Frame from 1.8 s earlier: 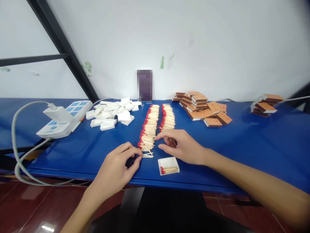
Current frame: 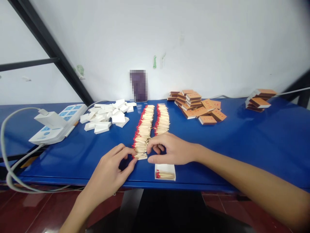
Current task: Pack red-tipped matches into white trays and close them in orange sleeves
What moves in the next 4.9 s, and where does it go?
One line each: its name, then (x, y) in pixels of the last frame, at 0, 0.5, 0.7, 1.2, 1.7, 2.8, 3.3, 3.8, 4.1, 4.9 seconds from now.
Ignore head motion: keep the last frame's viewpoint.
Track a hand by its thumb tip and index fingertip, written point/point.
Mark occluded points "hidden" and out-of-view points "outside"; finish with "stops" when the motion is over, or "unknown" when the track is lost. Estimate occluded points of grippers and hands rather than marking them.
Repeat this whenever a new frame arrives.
white tray with matches: (165, 172) (164, 160) (166, 156) (164, 159) stops
small bunch of red-tipped matches: (141, 157) (140, 157) (140, 157) (139, 161) stops
left hand: (135, 158)/(136, 158) (134, 158)/(136, 157) (135, 163)/(139, 160) (134, 163)/(137, 162) (134, 161)/(136, 163) (135, 164)/(138, 165) (135, 165)/(137, 167) (135, 164)/(136, 162) (135, 164)/(136, 163) (136, 165)/(136, 157)
right hand: (149, 162)/(150, 157) (161, 172)/(154, 159) (162, 166)/(153, 158) (153, 170)/(145, 156) (154, 175)/(145, 160) (152, 176)/(144, 163) (152, 177)/(144, 165) (151, 177)/(144, 165) (151, 177)/(143, 163) (149, 170)/(144, 159)

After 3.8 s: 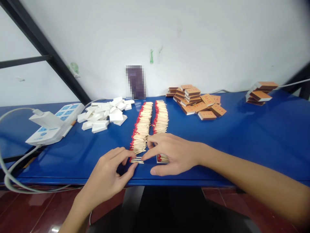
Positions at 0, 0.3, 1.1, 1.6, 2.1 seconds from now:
left hand: (134, 162)/(135, 160) (134, 162)/(135, 161) (135, 163)/(135, 155) (135, 163)/(137, 154) (135, 163)/(135, 157)
right hand: (150, 175)/(143, 163) (150, 174)/(142, 161) (148, 167)/(143, 157) (149, 162)/(147, 157) (149, 167)/(145, 158)

